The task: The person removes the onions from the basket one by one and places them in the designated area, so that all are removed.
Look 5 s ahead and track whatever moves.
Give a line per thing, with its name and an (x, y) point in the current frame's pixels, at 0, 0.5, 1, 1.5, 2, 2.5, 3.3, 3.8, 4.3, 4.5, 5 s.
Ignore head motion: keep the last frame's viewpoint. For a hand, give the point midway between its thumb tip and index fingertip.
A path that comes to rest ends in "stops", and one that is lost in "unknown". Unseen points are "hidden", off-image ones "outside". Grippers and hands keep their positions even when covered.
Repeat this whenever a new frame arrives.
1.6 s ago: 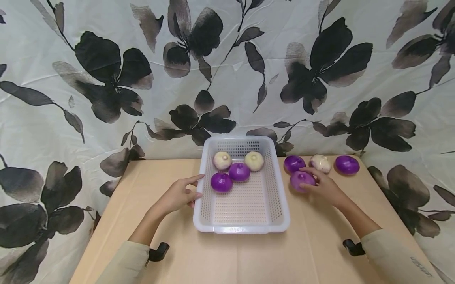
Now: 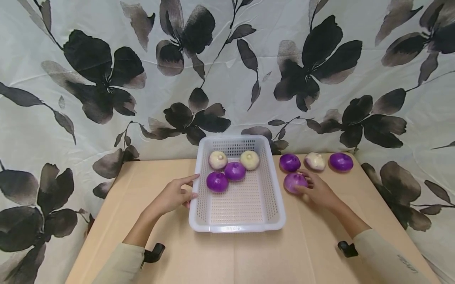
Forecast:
dark purple onion: (217, 182) (217, 182) (217, 182) (217, 182) (217, 182) (217, 182) (217, 183) (216, 189) (217, 193) (217, 194) (220, 190)
right hand: (297, 178) (300, 165) (270, 153) (247, 150) (227, 162) (216, 172) (215, 181) (213, 188) (210, 195) (210, 197) (212, 193)

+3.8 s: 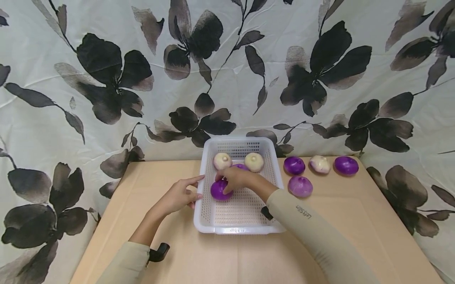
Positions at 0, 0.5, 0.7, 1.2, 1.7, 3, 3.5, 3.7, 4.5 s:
dark purple onion: (221, 190) (222, 194) (222, 196) (224, 192) (234, 183) (301, 162) (321, 166) (326, 171) (329, 186)
right hand: (217, 189) (215, 196) (214, 198) (217, 194) (226, 185) (295, 160) (316, 162) (322, 167) (329, 181)

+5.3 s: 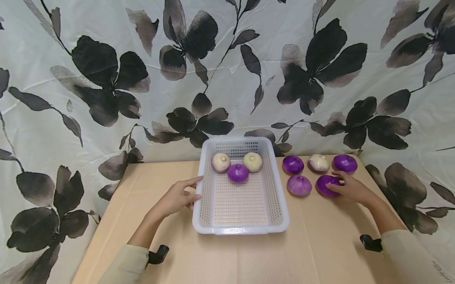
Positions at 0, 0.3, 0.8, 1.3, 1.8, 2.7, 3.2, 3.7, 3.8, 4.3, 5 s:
right hand: (331, 180) (330, 173) (306, 162) (273, 153) (252, 146) (233, 161) (232, 169) (230, 173) (230, 174) (227, 179) (226, 174)

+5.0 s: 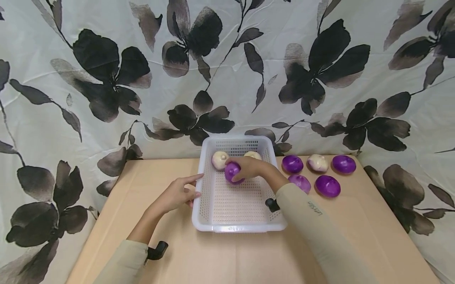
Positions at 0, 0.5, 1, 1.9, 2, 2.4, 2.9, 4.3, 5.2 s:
violet onion: (235, 173) (238, 158) (263, 148) (334, 167) (340, 169) (355, 178) (356, 187) stops
right hand: (227, 172) (231, 157) (257, 147) (332, 162) (338, 164) (355, 172) (360, 182) (363, 181) (367, 178)

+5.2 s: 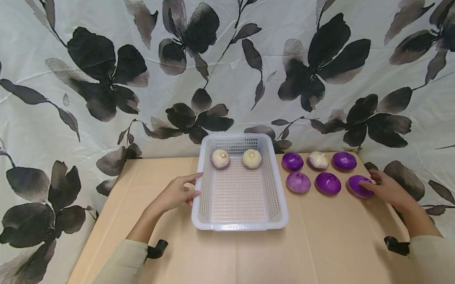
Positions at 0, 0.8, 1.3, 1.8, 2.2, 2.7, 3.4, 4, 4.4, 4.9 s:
pale yellow onion: (252, 159) (252, 159) (252, 159) (252, 159) (252, 159) (252, 159) (249, 159) (245, 162) (243, 162) (246, 159)
right hand: (368, 175) (330, 146) (295, 140) (263, 137) (249, 140) (248, 143) (247, 155) (241, 159) (238, 160) (241, 157)

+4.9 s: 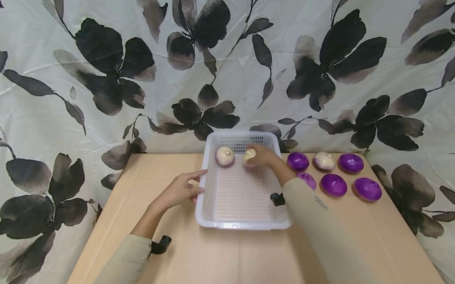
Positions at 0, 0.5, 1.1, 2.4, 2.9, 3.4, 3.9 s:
pale yellow onion: (252, 158) (258, 153) (285, 160) (308, 202) (306, 212) stops
right hand: (246, 155) (252, 150) (279, 157) (305, 200) (302, 208) stops

